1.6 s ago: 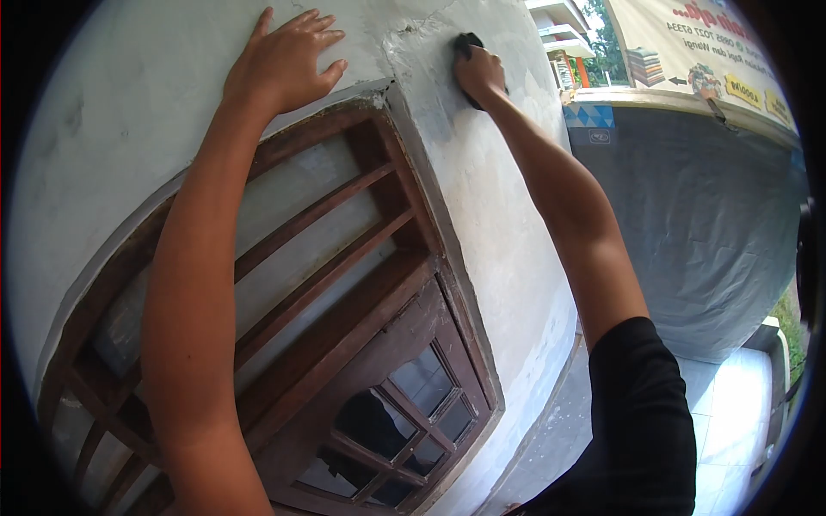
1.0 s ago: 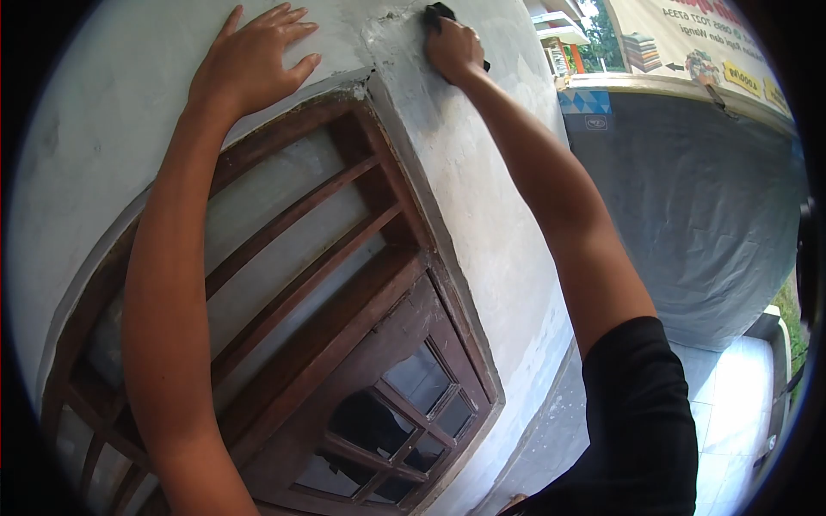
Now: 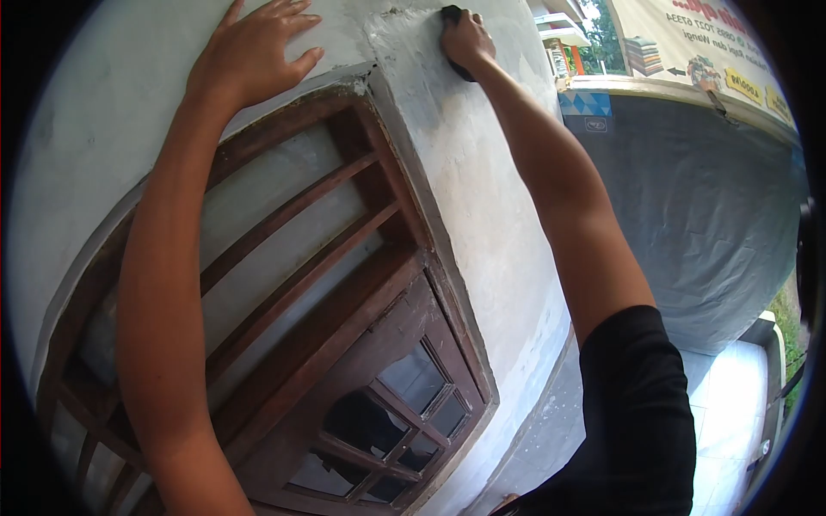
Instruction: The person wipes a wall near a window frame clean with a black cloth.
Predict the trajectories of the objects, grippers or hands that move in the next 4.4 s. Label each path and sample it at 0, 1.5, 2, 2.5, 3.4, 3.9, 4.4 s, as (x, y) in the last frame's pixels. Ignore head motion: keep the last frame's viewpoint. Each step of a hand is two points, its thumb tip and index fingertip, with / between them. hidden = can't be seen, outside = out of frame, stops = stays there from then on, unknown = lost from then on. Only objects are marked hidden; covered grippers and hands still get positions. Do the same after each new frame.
black cloth: (454, 34) (402, 31) (468, 43) (392, 11) (396, 2) (449, 29) (420, 10)
left hand: (308, 57)/(302, 23) (306, 53)/(305, 18) (310, 58)/(300, 22) (304, 51)/(307, 14) (318, 45)/(327, 11) (329, 62)/(327, 18) (330, 57)/(336, 15)
right hand: (444, 20)/(460, 15) (400, 39)/(404, 26) (454, 17)/(464, 13) (389, 18)/(395, 5) (389, 7)/outside (432, 11)/(443, 6) outside

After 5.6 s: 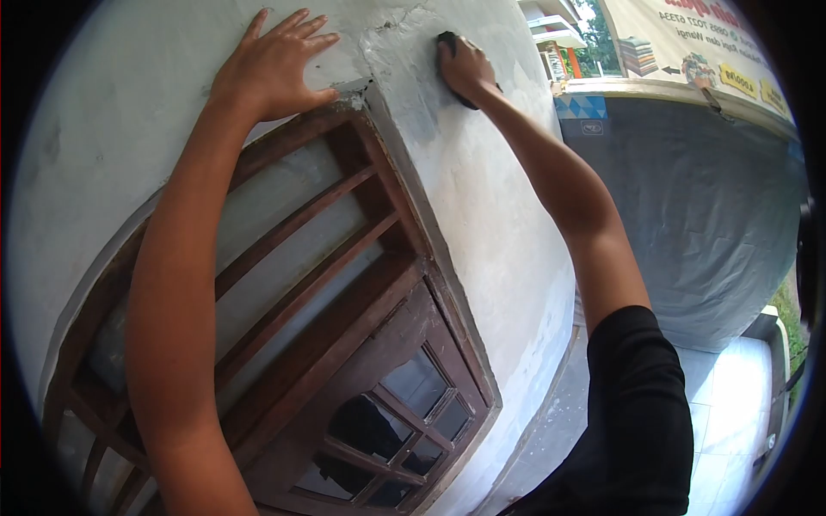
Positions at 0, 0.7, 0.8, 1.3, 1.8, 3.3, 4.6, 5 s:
black cloth: (450, 62) (446, 44) (426, 36) (417, 31) (375, 39) (424, 31) (383, 15) (464, 49)
right hand: (440, 43)/(450, 41) (433, 18)/(443, 21) (413, 23)/(422, 19) (409, 9)/(419, 11) (368, 40)/(375, 30) (412, 18)/(424, 15) (377, 2)/outside (453, 18)/(463, 21)

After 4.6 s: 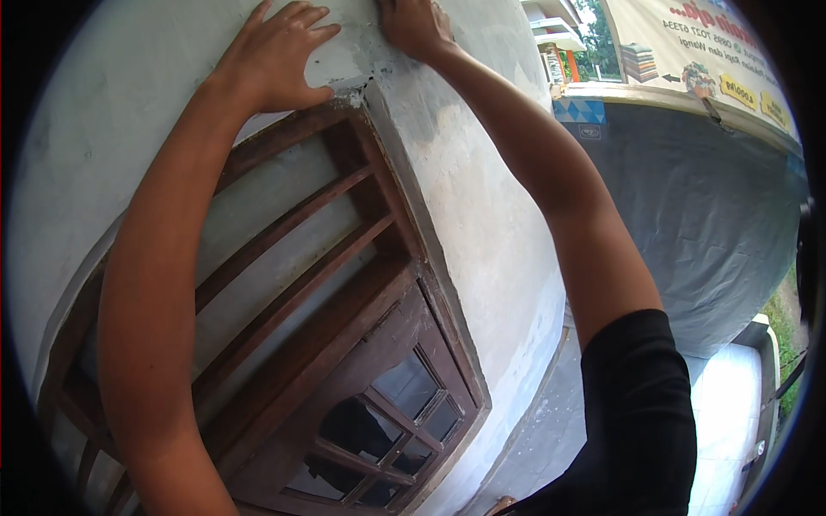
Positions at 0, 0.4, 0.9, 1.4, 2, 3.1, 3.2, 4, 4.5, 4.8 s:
black cloth: (386, 10) (466, 49) (349, 5) (415, 32) (366, 14) (372, 27) (367, 25) (363, 20) (396, 23) (393, 14)
left hand: (320, 96)/(324, 27) (328, 99)/(326, 27) (319, 83)/(323, 11) (332, 100)/(306, 8) (328, 100)/(300, 2) (330, 100)/(301, 9) (329, 99)/(301, 9) (337, 104)/(306, 12) (323, 92)/(300, 12) (336, 99)/(306, 12)
right hand: outside (457, 17)/(467, 20) (343, 9)/outside outside outside (354, 25)/(365, 18) (352, 21)/(364, 13) (355, 17)/(365, 11) outside (381, 9)/outside

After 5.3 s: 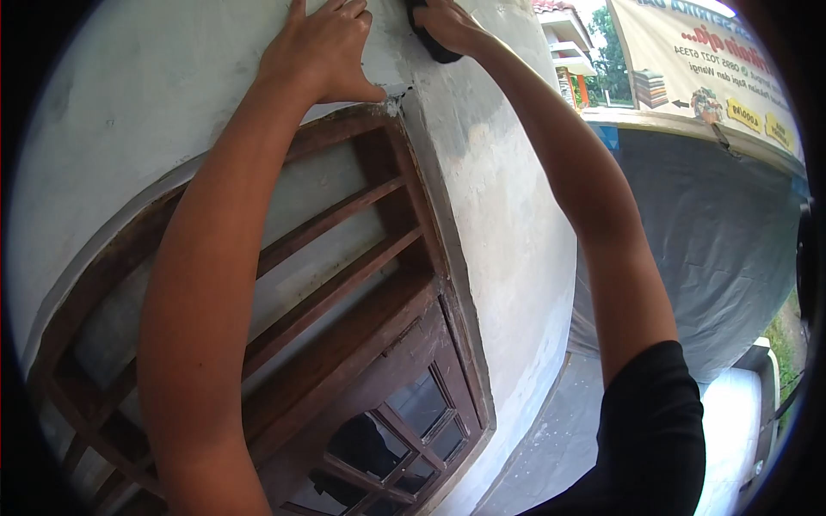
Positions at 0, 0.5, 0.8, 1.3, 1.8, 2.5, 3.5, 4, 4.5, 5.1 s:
black cloth: (434, 36) (422, 3) (421, 11) (416, 5) (458, 20) (425, 12) (469, 22) outside (413, 1) outside
left hand: (376, 104)/(352, 15) (373, 98)/(349, 15) (373, 95)/(354, 12) (375, 100)/(353, 14) (363, 88)/(360, 11) (373, 99)/(352, 14) (377, 105)/(353, 16) (365, 88)/(360, 16) (366, 90)/(357, 14) (372, 96)/(348, 6)
right hand: (416, 12)/outside outside outside outside (446, 25)/(448, 17) outside (461, 15)/(458, 7) outside (410, 13)/outside outside

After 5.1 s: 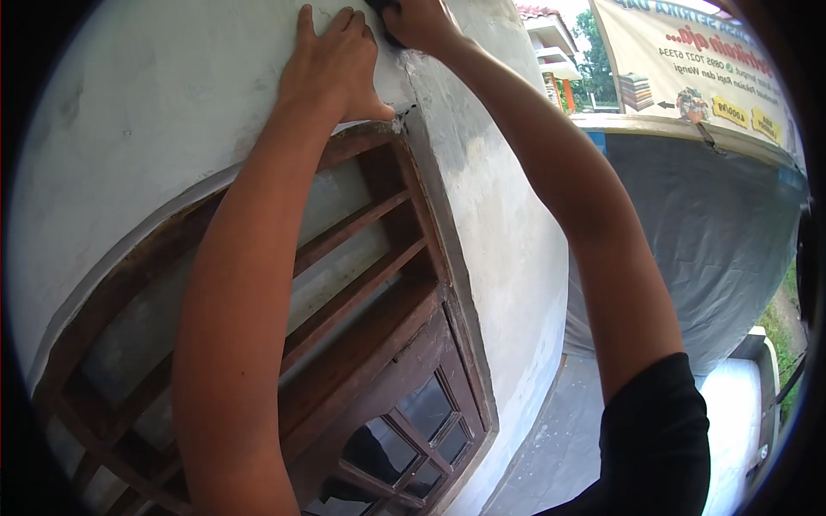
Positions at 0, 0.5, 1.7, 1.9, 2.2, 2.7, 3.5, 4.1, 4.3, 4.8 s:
black cloth: (386, 15) (379, 18) (470, 33) (482, 36) (484, 67) (461, 54) (408, 28) (492, 93) (488, 78) (488, 65)

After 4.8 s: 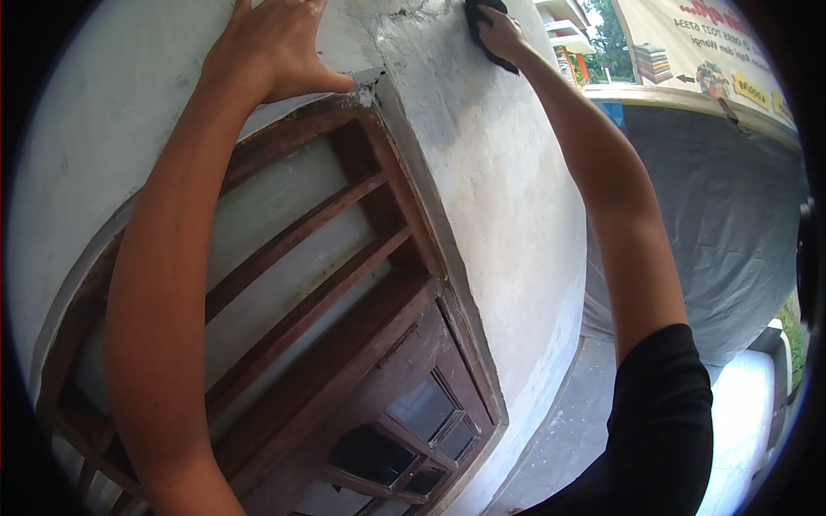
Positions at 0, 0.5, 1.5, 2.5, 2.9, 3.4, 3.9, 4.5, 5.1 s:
black cloth: (485, 28) (476, 11) (469, 0) (485, 23) (407, 3) (490, 25) outside (478, 14) (460, 13)
right hand: (480, 20)/(478, 5) (468, 17)/(468, 1) outside (475, 3)/outside outside (474, 3)/outside outside outside outside

